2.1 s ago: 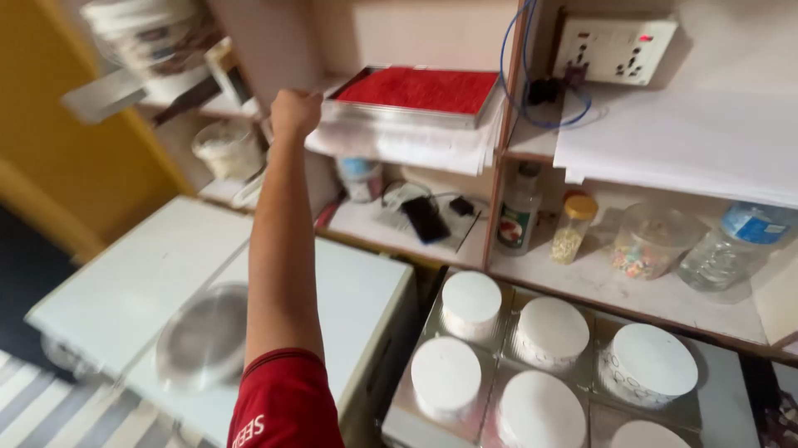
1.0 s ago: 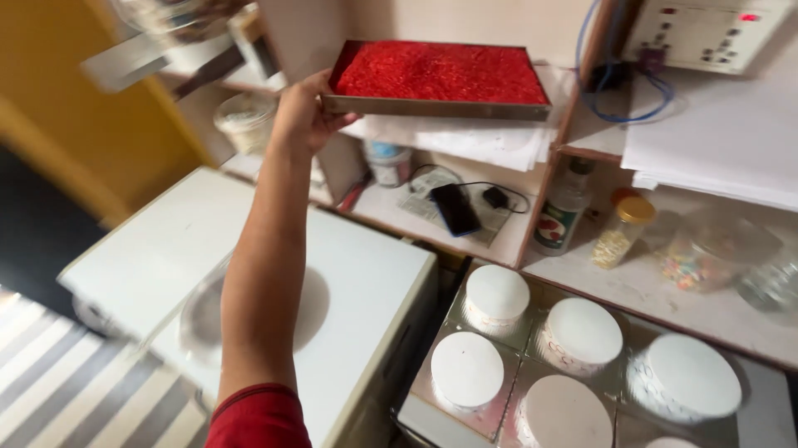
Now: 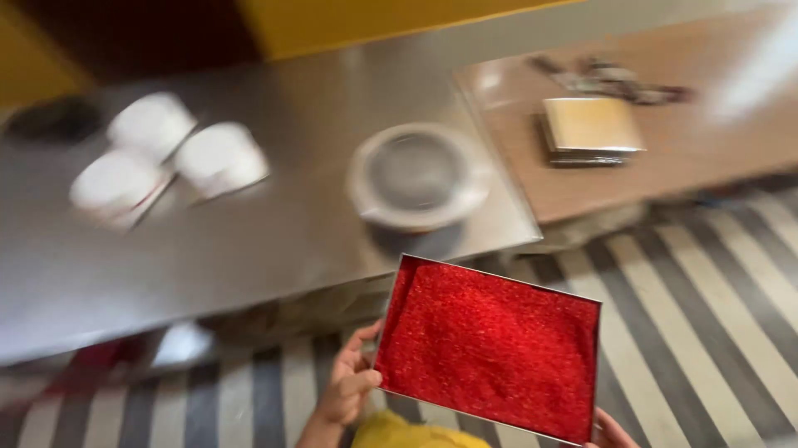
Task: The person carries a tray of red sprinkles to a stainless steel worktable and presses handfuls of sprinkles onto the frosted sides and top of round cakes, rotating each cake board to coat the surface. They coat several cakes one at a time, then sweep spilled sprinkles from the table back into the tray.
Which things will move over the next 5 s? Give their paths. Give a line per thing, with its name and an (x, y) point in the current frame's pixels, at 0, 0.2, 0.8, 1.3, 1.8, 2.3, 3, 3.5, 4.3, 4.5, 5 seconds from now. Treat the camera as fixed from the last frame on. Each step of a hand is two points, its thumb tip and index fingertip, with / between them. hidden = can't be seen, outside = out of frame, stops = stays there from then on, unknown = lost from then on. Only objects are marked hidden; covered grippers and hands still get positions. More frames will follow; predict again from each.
metal tray of red sprinkles: (489, 348) (298, 363) (128, 325) (164, 253) stops
round frosted cake on square board: (222, 159) (222, 159) (222, 159) (222, 159) (228, 215) (233, 259) (162, 299) (159, 295) (142, 285) (135, 287) (165, 271)
left hand: (373, 377)/(377, 326) (244, 427)/(243, 378) (164, 390)/(172, 366) (186, 280)/(182, 271) (215, 266)/(208, 259) (130, 258)/(176, 248) (95, 319)/(120, 307) (103, 319)/(127, 300) (86, 324)/(115, 295) (88, 328)/(112, 300) (90, 311)/(118, 285)
right hand: (579, 431)/(579, 402) (443, 405)/(438, 377) (302, 333)/(302, 321) (287, 228)/(288, 216) (259, 205)/(253, 202) (248, 214)/(250, 216) (271, 251)/(271, 244) (232, 276)/(224, 249) (242, 288)/(238, 262) (261, 268)/(261, 256) (236, 235)/(219, 218)

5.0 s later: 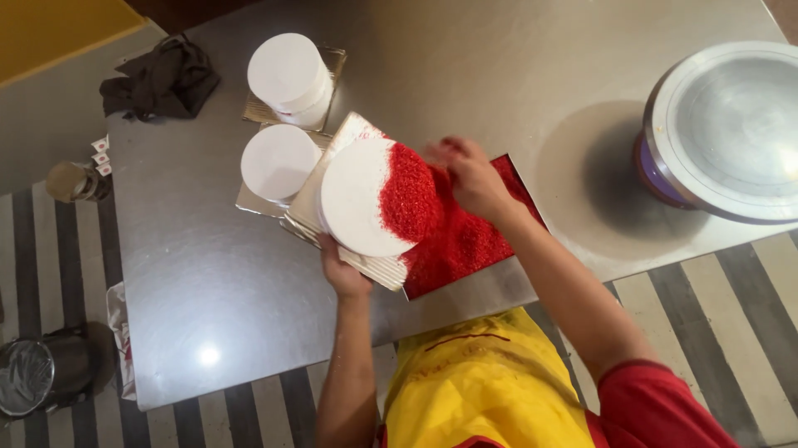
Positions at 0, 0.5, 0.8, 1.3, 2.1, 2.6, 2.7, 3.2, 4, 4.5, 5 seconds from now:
round frosted cake on square board: (372, 199) (358, 184) (371, 197) (421, 247) (373, 233) (355, 214) (360, 214) (360, 202) (428, 234) (356, 239) (359, 230)
left hand: (318, 240)/(334, 212) (309, 240)/(322, 207) (339, 257)/(352, 227) (349, 252)/(378, 237) (316, 254)/(336, 232) (306, 262)/(318, 232) (311, 262)/(320, 233) (300, 251)/(314, 225) (340, 257)/(376, 235) (309, 268)/(323, 246) (311, 263)/(325, 240)
right hand: (459, 168)/(441, 145) (444, 197)/(426, 172) (444, 174)/(428, 168) (444, 168)/(441, 178) (461, 189)/(456, 171) (483, 179)/(476, 173) (467, 166)/(453, 164) (453, 208)/(433, 186) (436, 161)/(428, 165) (458, 206)/(455, 189) (449, 222)/(445, 188)

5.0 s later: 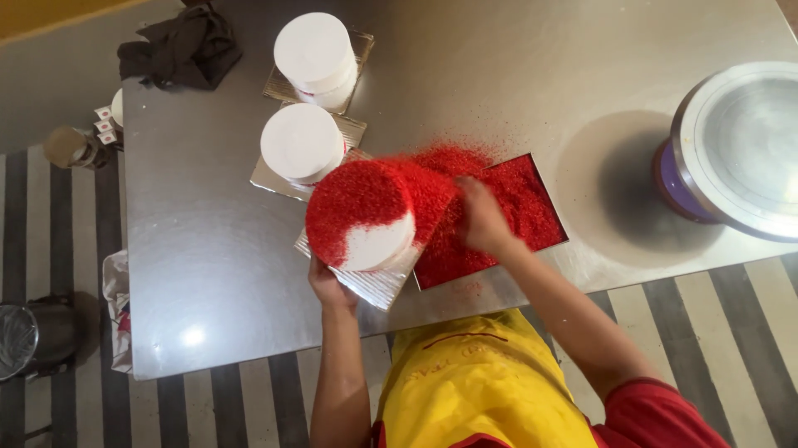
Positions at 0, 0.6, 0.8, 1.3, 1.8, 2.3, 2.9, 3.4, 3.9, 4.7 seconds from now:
round frosted cake on square board: (363, 218) (356, 208) (370, 208) (370, 197) (429, 219) (360, 237) (359, 223) (350, 217) (375, 216) (382, 199)
left hand: (312, 246)/(328, 224) (308, 257)/(320, 230) (311, 256)/(321, 228) (315, 258)/(321, 229) (333, 264)/(376, 232) (314, 260)/(331, 240) (313, 254)/(329, 230) (306, 262)/(323, 231) (314, 258)/(328, 226) (332, 258)/(336, 233)
right hand: (454, 218)/(452, 183) (470, 167)/(463, 161) (447, 180)/(436, 163) (448, 196)/(433, 172) (443, 161)/(427, 161) (444, 239)/(433, 212) (436, 220)/(434, 188) (483, 185)/(477, 181) (464, 197)/(450, 181) (461, 210)/(447, 191)

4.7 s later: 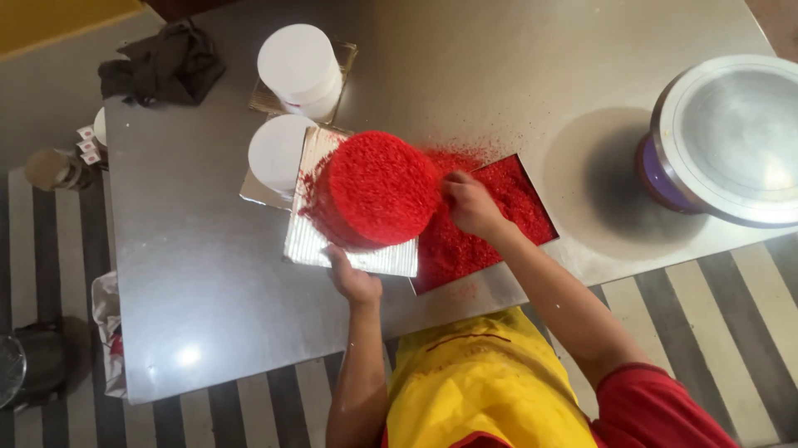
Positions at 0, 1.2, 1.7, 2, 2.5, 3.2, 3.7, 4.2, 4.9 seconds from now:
round frosted cake on square board: (375, 190) (434, 188) (442, 209) (438, 197) (426, 191) (429, 183) (448, 191) (431, 216) (408, 221)
left hand: (326, 251)/(330, 226) (314, 233)/(306, 207) (384, 270)/(391, 231) (383, 273)/(384, 227) (379, 251)/(378, 226) (372, 243)/(378, 209) (388, 252)/(393, 222) (366, 261)/(373, 239) (361, 275)/(360, 243)
right hand: (455, 199)/(440, 180) (491, 149)/(479, 152) (484, 168)/(470, 174) (484, 139)/(462, 151) (498, 129)/(481, 131) (514, 121)/(498, 110) (515, 130)/(497, 121) (509, 136)/(492, 127) (487, 172)/(482, 164)

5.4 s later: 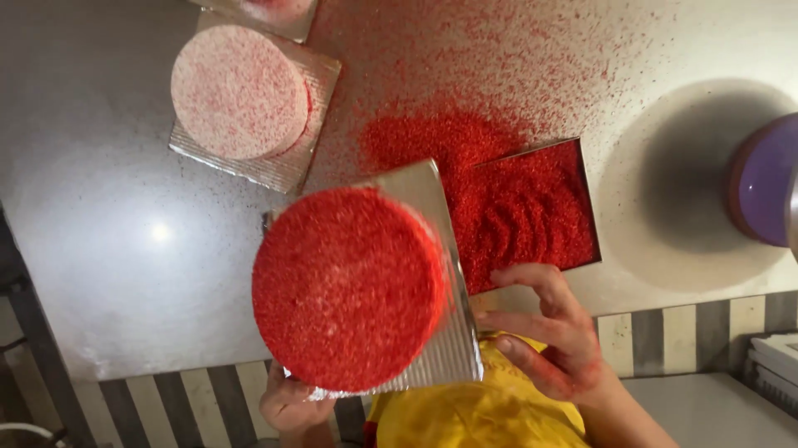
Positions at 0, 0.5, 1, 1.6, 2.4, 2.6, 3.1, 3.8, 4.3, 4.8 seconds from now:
round frosted cake on square board: (350, 289) (434, 244) (567, 223) (561, 275) (540, 233) (516, 233) (491, 194) (510, 223) (513, 255) (537, 292)
left hand: (301, 387)/(307, 332) (339, 328)/(335, 270) (410, 308)/(414, 245) (350, 173)/(369, 154) (417, 360)/(416, 275) (419, 348)/(421, 260) (408, 302)/(404, 234) (394, 272)/(399, 255) (376, 263)/(381, 247) (368, 214)/(370, 159)
right hand: (499, 340)/(485, 315) (547, 182)/(502, 174) (570, 148)/(542, 145) (548, 158)/(535, 158) (580, 124)/(525, 141) (603, 118)/(530, 124) (636, 128)/(562, 109) (591, 222)/(567, 185) (596, 208)/(564, 188) (605, 222)/(559, 199)

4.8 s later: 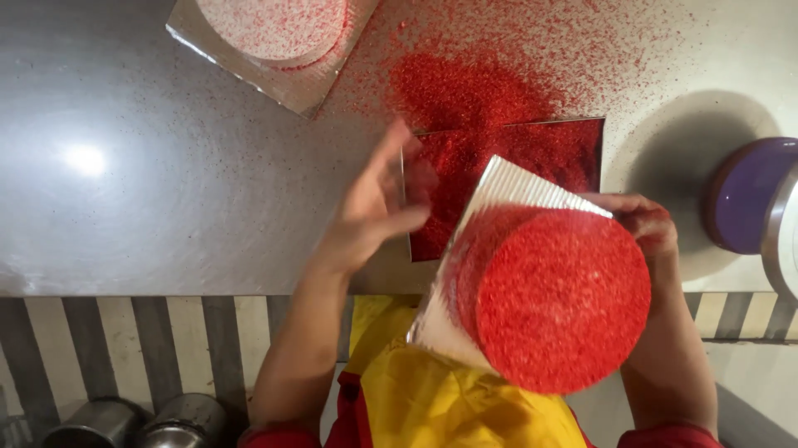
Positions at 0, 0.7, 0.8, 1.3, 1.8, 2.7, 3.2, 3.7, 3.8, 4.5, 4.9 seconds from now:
round frosted cake on square board: (555, 297) (445, 201) (451, 197) (510, 187) (599, 301) outside (756, 234) stops
round frosted cake on square board: (274, 24) (274, 24) (274, 24) (274, 24) (274, 24) (274, 24) (274, 24) (274, 24) (279, 130) (322, 207) (315, 273)
left hand: (422, 217)/(424, 159) (392, 282)/(388, 225) (392, 281)/(390, 227) (450, 285)/(448, 238) (478, 265)/(479, 239) (446, 262)/(449, 242) (321, 258)/(319, 247) (227, 166)/(209, 150) (226, 157)/(214, 143) (230, 206)/(277, 184) (225, 262)/(261, 227)
right hand: (630, 234)/(586, 209) (634, 142)/(578, 111) (636, 137)/(574, 109) (610, 228)/(598, 193) (695, 279)/(671, 248) outside (758, 310)/(741, 322) (388, 237)/(383, 203) (348, 214)/(351, 184) (432, 211)/(418, 177) (453, 226)/(477, 172)

